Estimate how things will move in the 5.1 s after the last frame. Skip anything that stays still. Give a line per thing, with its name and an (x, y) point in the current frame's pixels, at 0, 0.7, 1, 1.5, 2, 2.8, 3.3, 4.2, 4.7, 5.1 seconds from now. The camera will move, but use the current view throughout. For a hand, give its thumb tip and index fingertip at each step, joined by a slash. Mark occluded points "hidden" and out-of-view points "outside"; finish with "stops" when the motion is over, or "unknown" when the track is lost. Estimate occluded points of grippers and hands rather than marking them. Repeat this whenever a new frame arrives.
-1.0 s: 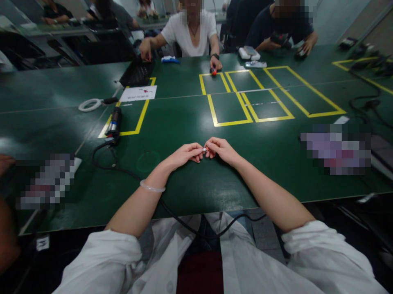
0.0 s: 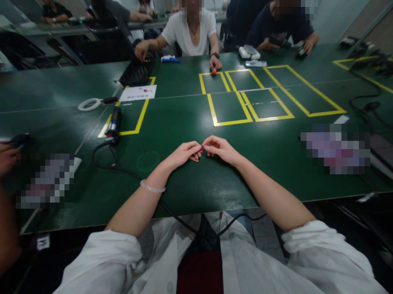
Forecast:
black and blue corded electric screwdriver: (114, 123) (114, 123) (114, 123) (114, 123) (114, 123) (114, 123) (114, 121) (171, 128) (200, 131) (200, 131)
left hand: (203, 147)/(201, 152) (203, 148)/(201, 147) (204, 148)/(201, 148) (203, 148)/(200, 153) (203, 147)/(201, 152) (192, 139)/(195, 143) (123, 136)/(109, 133) (178, 145)/(170, 133) (202, 153)/(197, 136) (202, 153)/(197, 136)

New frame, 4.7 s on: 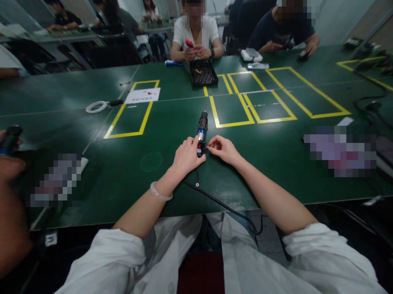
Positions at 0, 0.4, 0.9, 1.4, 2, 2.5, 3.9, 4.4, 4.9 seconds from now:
black and blue corded electric screwdriver: (202, 132) (202, 132) (201, 132) (202, 131) (194, 129) (136, 126) (118, 124) stops
small red and silver part: (207, 147) (206, 148) (203, 148) (202, 148) (186, 148) hidden (174, 143) (203, 153) (203, 151)
left hand: (204, 154)/(199, 138) (204, 154)/(199, 137) (203, 154)/(199, 138) (204, 151)/(197, 136) (191, 149)/(186, 134) (141, 139)/(131, 132) (174, 136)/(175, 137) (204, 151)/(204, 144) (204, 152)/(203, 153)
right hand: (208, 149)/(210, 146) (206, 151)/(207, 148) (207, 150)/(204, 148) (206, 152)/(203, 146) (206, 151)/(204, 147) (207, 151)/(205, 150) (206, 150)/(205, 150) (201, 158)/(201, 154) (203, 154)/(204, 151)

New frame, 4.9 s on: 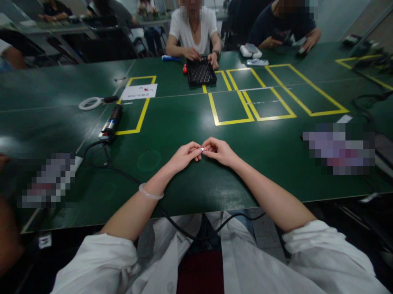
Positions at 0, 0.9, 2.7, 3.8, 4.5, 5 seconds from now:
black and blue corded electric screwdriver: (112, 122) (112, 122) (117, 122) (203, 130) (204, 130) (203, 127)
small red and silver part: (203, 149) (202, 150) (202, 149) (209, 144) (209, 145) (201, 144)
left hand: (203, 150)/(202, 152) (203, 154)/(200, 151) (126, 138)/(118, 134) (208, 153)/(201, 139) (209, 153)/(201, 134) (203, 146)/(197, 131)
right hand: (202, 153)/(203, 149) (202, 154)/(203, 149) (203, 153)/(203, 147) (209, 146)/(211, 143) (212, 141)/(212, 142) (208, 145)/(207, 143)

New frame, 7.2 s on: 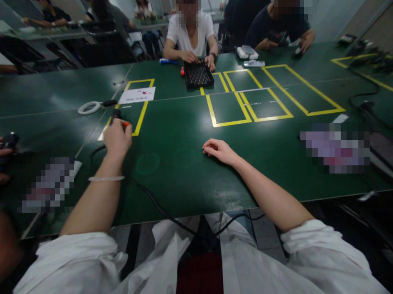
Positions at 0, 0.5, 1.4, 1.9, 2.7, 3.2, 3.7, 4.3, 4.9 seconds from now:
small red and silver part: (125, 124) (205, 147) stops
left hand: (132, 128)/(127, 126) (206, 148)/(207, 134) (205, 150)/(204, 150) (206, 151)/(204, 147) (204, 151)/(202, 148) (204, 150)/(202, 143) (206, 151)/(206, 144) (205, 149)/(202, 146) (134, 134)/(120, 124)

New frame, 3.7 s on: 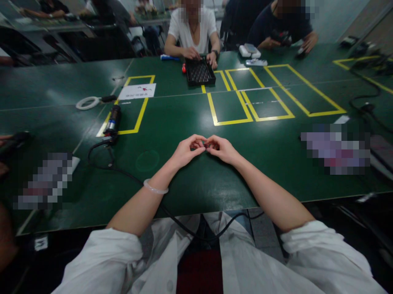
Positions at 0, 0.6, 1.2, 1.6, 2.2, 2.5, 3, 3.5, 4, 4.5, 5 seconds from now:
black and blue corded electric screwdriver: (112, 122) (112, 122) (112, 122) (138, 123) (177, 125) (203, 129) (204, 129) (205, 130) (205, 129) (197, 127) (128, 124)
small red and silver part: (206, 145) (205, 145) (204, 145) (205, 145) (205, 145) (207, 145) (207, 145) (205, 146) (205, 146) (189, 144) hidden
left hand: (206, 149)/(206, 142) (205, 148)/(203, 144) (133, 131)/(119, 121) unknown

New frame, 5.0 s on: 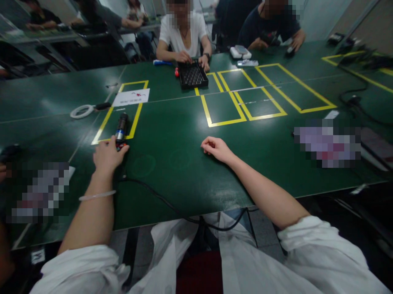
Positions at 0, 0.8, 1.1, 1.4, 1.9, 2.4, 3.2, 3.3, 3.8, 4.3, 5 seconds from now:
black and blue corded electric screwdriver: (122, 131) (105, 132) stops
small red and silver part: hidden hidden hidden hidden (187, 144) (204, 151) (204, 152) (203, 151) stops
left hand: (129, 145)/(117, 139) (114, 146)/(99, 140) (117, 146)/(104, 144) (109, 144)/(103, 144) (188, 141)/(190, 134) (200, 146)/(202, 151) (204, 154)/(202, 152) (204, 154)/(201, 151) (204, 155)/(200, 150) (204, 155)/(200, 150) (189, 145)/(189, 139)
right hand: (202, 147)/(203, 148) (202, 149)/(203, 150) (204, 147)/(204, 149) (203, 147)/(204, 149) (203, 151)/(203, 146) (202, 156)/(204, 151) (203, 149)/(205, 150) (203, 150)/(206, 150) stops

